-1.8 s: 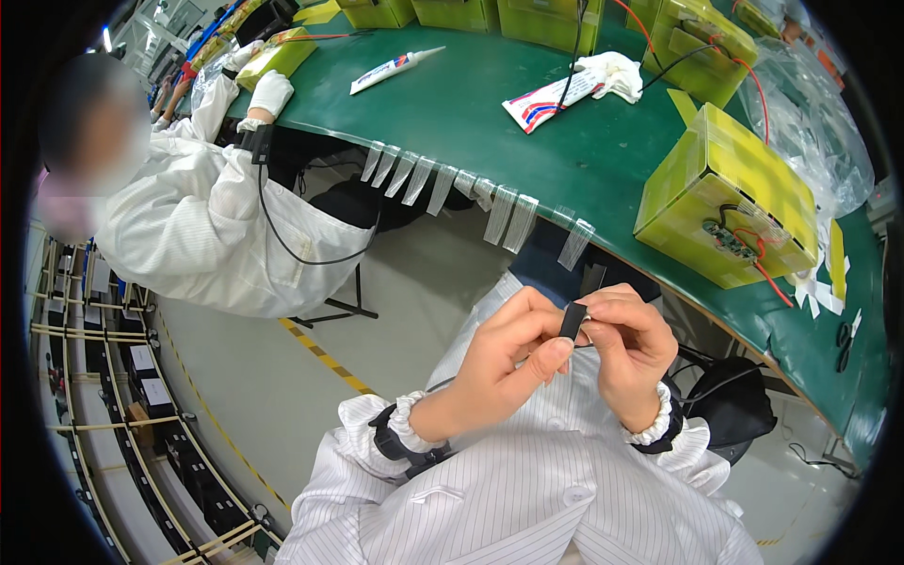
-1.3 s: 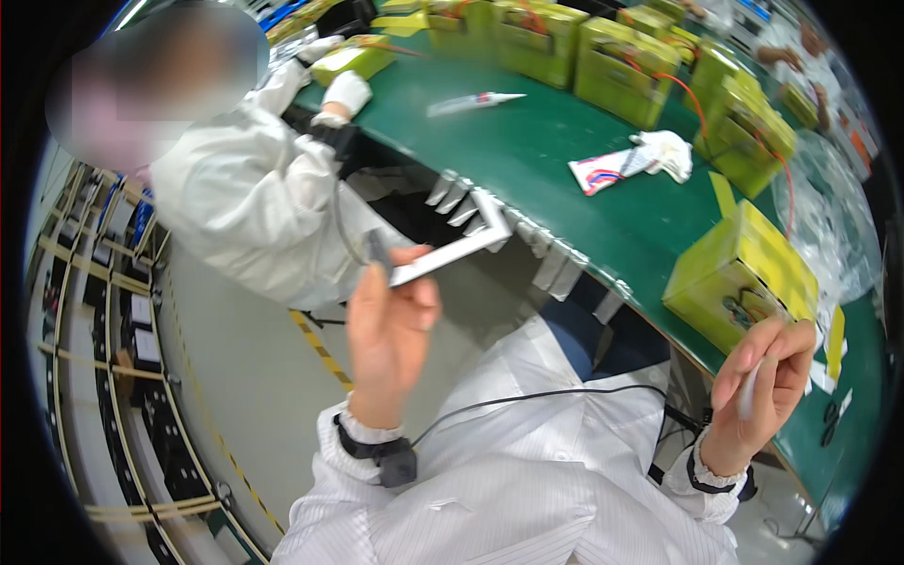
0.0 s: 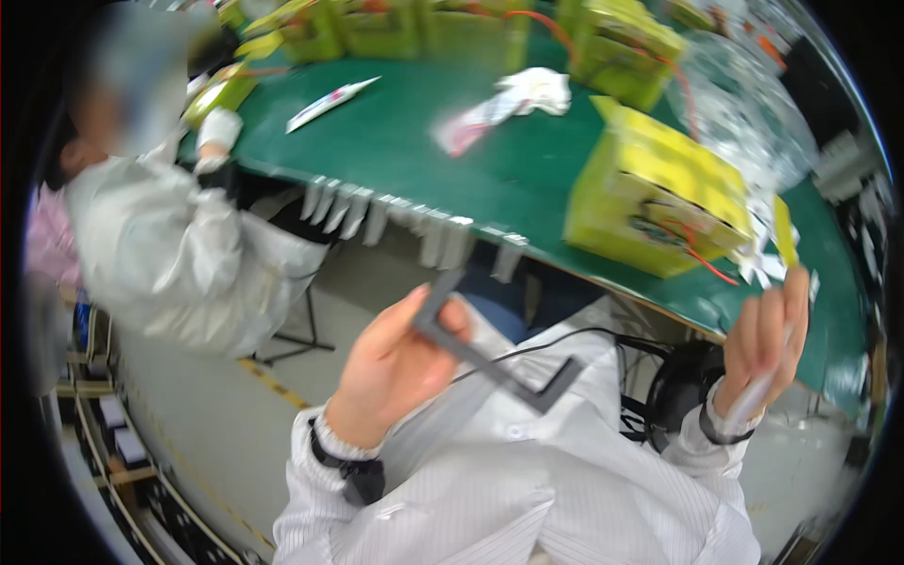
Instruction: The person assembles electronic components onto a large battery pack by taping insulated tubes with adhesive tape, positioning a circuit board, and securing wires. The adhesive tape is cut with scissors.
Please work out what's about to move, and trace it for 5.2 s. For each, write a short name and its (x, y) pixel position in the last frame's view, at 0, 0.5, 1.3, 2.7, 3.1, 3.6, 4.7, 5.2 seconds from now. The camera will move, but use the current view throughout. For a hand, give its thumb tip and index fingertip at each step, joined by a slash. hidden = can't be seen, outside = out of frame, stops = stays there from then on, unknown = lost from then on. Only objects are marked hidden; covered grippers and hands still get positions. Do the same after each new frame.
black U-shaped foam strip with white backing: (487, 367) (463, 342) (539, 275) (608, 301) (619, 294) (615, 296) (626, 301) (651, 297)
white backing paper strip: (750, 395) (788, 235) hidden (778, 235) stops
red and black battery wires: (703, 260) (703, 260) (703, 260) (704, 269) (744, 311) (726, 303) (711, 316) (761, 256)
left hand: (404, 284)/(448, 318) (392, 361)/(419, 347) (584, 347)/(572, 333) (561, 289)/(554, 269) (577, 286)/(572, 263) (573, 292)/(563, 271) (590, 299)/(584, 278) (607, 286)/(600, 267)
right hand: (799, 316)/(790, 312) (809, 203)/(807, 200) (599, 341)/(616, 302) (721, 281)/(705, 262) (706, 270)/(711, 260) (700, 288)/(710, 271) (695, 281)/(704, 262) (706, 234)/(711, 235)

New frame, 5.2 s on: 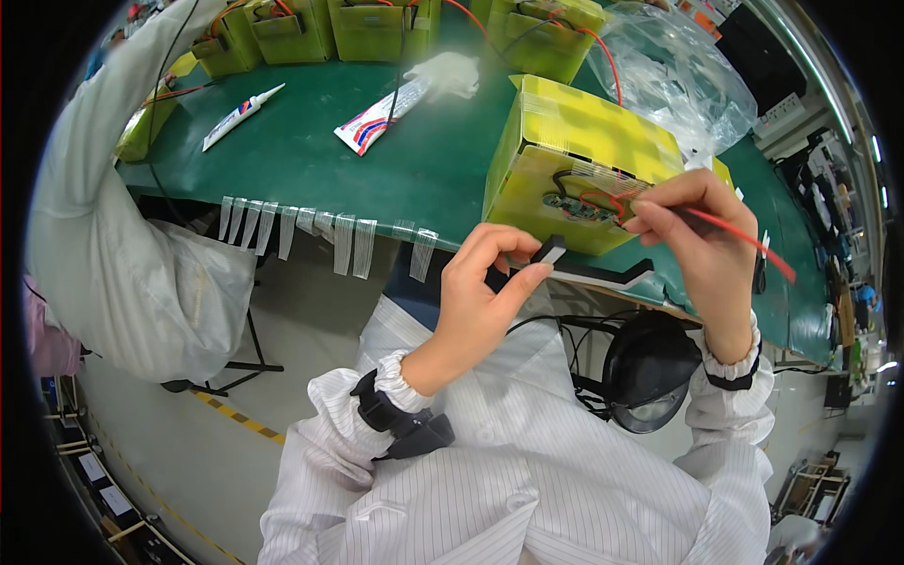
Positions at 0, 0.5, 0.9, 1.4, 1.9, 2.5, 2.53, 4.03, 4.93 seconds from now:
black U-shaped foam strip with white backing: (590, 277) (595, 234) (583, 231) stops
red and black battery wires: (713, 222) (752, 215) (746, 223) (626, 281) stops
left hand: (540, 270)/(530, 250) (545, 229)/(530, 212) (539, 220)/(521, 204) (531, 211)/(515, 196) (524, 214)/(510, 201) (522, 217)/(509, 206) (522, 217)/(508, 206) (533, 210)/(487, 141) (524, 215)/(511, 203)
right hand: (646, 203)/(653, 204) (661, 184)/(673, 185) (685, 204)/(707, 177) (628, 245)/(647, 229) (621, 247)/(641, 232) (619, 249)/(638, 233) (619, 248)/(638, 233) (626, 236)/(670, 211) (613, 246)/(635, 240)

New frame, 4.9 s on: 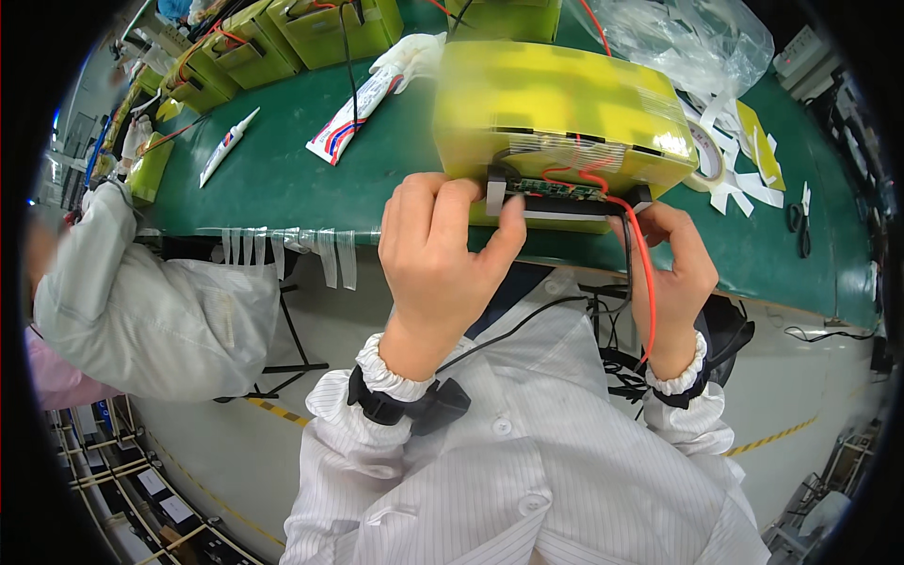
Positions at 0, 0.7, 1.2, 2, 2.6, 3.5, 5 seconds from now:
black U-shaped foam strip with white backing: (565, 210) (558, 213) (557, 210) (556, 211) (559, 205) (563, 205) (578, 224)
yellow battery pack with circuit board: (562, 127) (562, 127) (562, 127) (562, 127) (562, 127) (568, 126) (580, 147)
left hand: (499, 202)/(476, 193) (497, 203)/(471, 193) (498, 205)/(473, 197) (500, 204)/(465, 195) (502, 201)/(471, 197) (528, 213)/(445, 93) (526, 242)/(476, 84)
right hand: (617, 222)/(643, 214) (613, 230)/(634, 217) (620, 225)/(633, 216) (623, 222)/(638, 214) (622, 216)/(639, 209) (618, 215)/(691, 118) (647, 240)/(697, 114)

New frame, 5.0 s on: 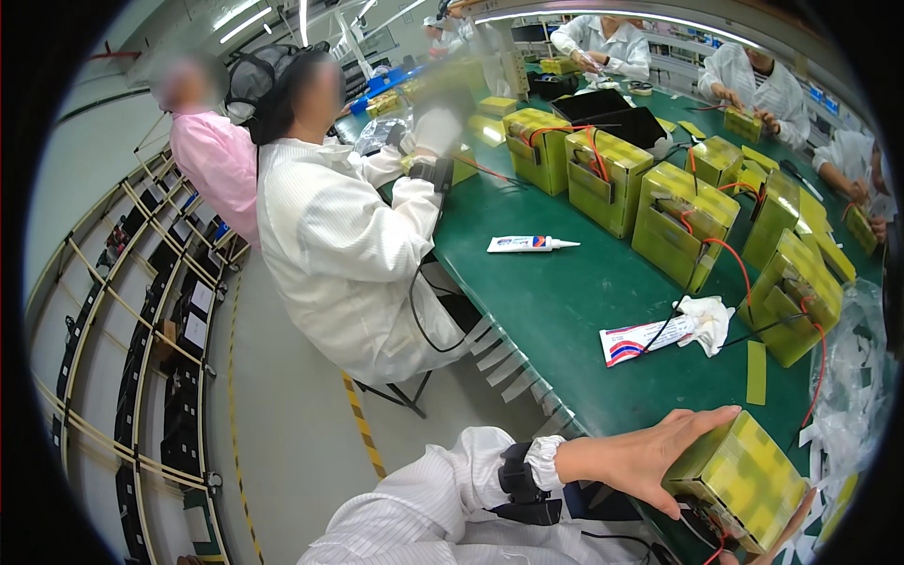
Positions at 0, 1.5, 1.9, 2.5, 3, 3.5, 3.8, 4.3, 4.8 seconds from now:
black U-shaped foam strip with white backing: (695, 525) (700, 526) (705, 522) (699, 518) (701, 524) (696, 531) (704, 510) (699, 524) (699, 517)
yellow battery pack with circuit board: (737, 483) (741, 477) (741, 478) (741, 470) (744, 473) (740, 478) (750, 456) (747, 470) (747, 469)
left hand: (664, 517)/(729, 406) (680, 510)/(736, 380) (679, 509)/(739, 380) (673, 513)/(729, 386) (672, 507)/(724, 391) (683, 513)/(710, 387) (694, 501)/(716, 377) (696, 511)/(718, 398) (689, 515)/(717, 394)
right hand: (715, 554)/(809, 493) (728, 548)/(822, 481) (730, 539)/(823, 483) (716, 541)/(814, 490) (713, 542)/(785, 491) (698, 531)/(813, 498) (709, 516)/(809, 478) (705, 530)/(816, 501) (714, 530)/(812, 499)

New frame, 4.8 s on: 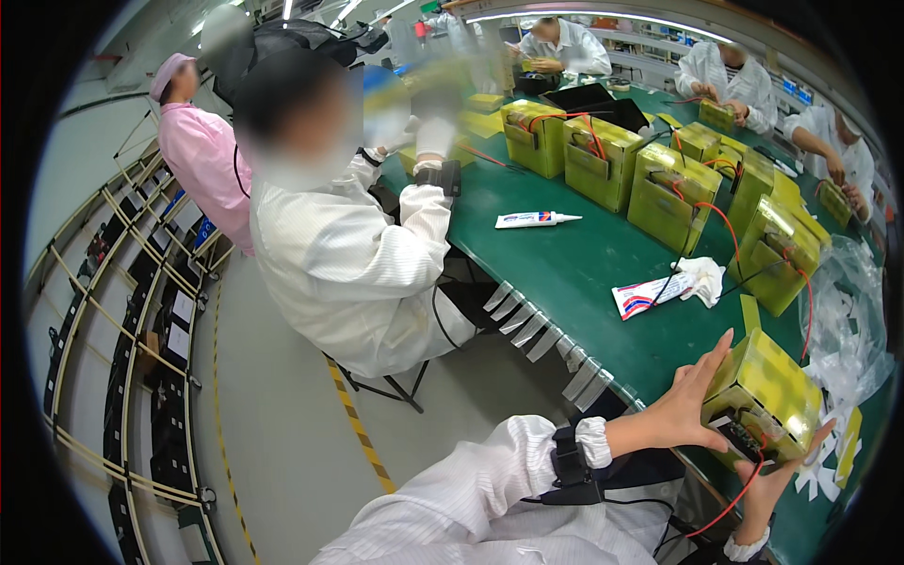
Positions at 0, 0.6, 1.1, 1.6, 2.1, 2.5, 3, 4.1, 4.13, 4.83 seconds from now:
red and black battery wires: (732, 501) (732, 501) (732, 501) (732, 501) (738, 512) (830, 431) (831, 401) (825, 417) (827, 419) (821, 379)
left hand: (720, 448)/(726, 330) (709, 445)/(733, 327) (712, 454)/(736, 333) (700, 444)/(714, 319) (702, 456)/(727, 411) (738, 460)/(772, 397) (752, 454)/(782, 382) (758, 434)/(780, 377) (759, 431)/(779, 377) (762, 444)/(776, 378)
right hand: (747, 456)/(828, 419) (749, 469)/(826, 427) (752, 474)/(830, 430) (726, 491)/(772, 467) (737, 491)/(753, 479) (804, 429)/(810, 423) (815, 405)/(815, 399) (789, 422)/(811, 379) (796, 416)/(814, 379) (815, 340)/(825, 295)

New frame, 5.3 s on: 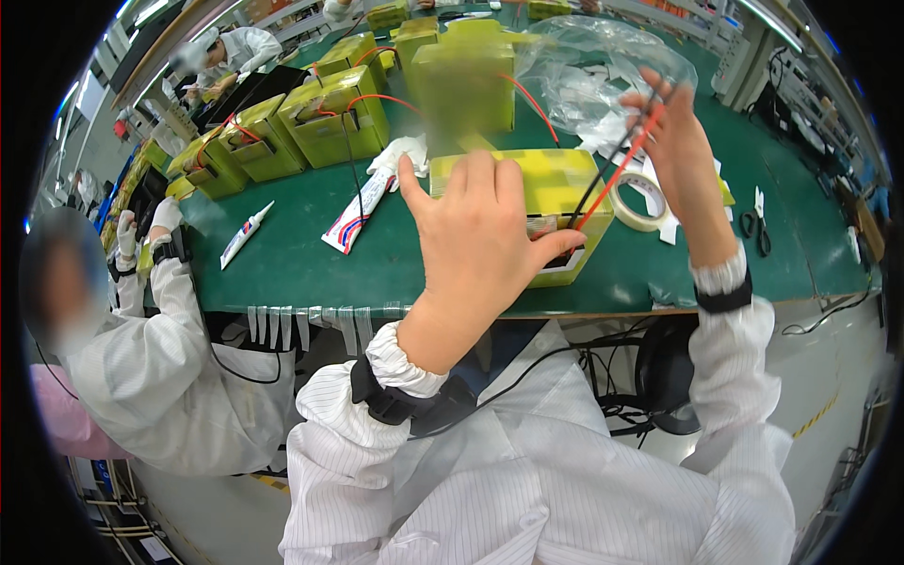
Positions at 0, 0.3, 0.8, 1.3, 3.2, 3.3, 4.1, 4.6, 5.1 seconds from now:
black U-shaped foam strip with white backing: (559, 266) (559, 266) (559, 266) (559, 266) (559, 266) (559, 266) (559, 266) (519, 201) (512, 207)
yellow battery pack with circuit board: (534, 209) (532, 209) (532, 209) (525, 214) (523, 193) (524, 191) (517, 195) (514, 190) (510, 212)
red and black battery wires: (626, 153) (626, 161) (558, 144) (566, 155) (524, 100) stops
left hand: (568, 235)/(509, 181) (570, 240)/(509, 192) (570, 247)/(510, 175) (479, 307)/(422, 240) (148, 169)/(150, 183) (159, 168)/(162, 178) (468, 206)/(456, 173) (466, 194)/(455, 172) (464, 191)/(467, 211)
right hand: (672, 87)/(631, 76) (607, 195)/(600, 182) (564, 175)/(559, 138) (573, 176)/(571, 126) (554, 114)/(543, 82) (551, 114)/(540, 83) (595, 113)/(577, 101) (569, 195)/(578, 139) (557, 194)/(564, 169)

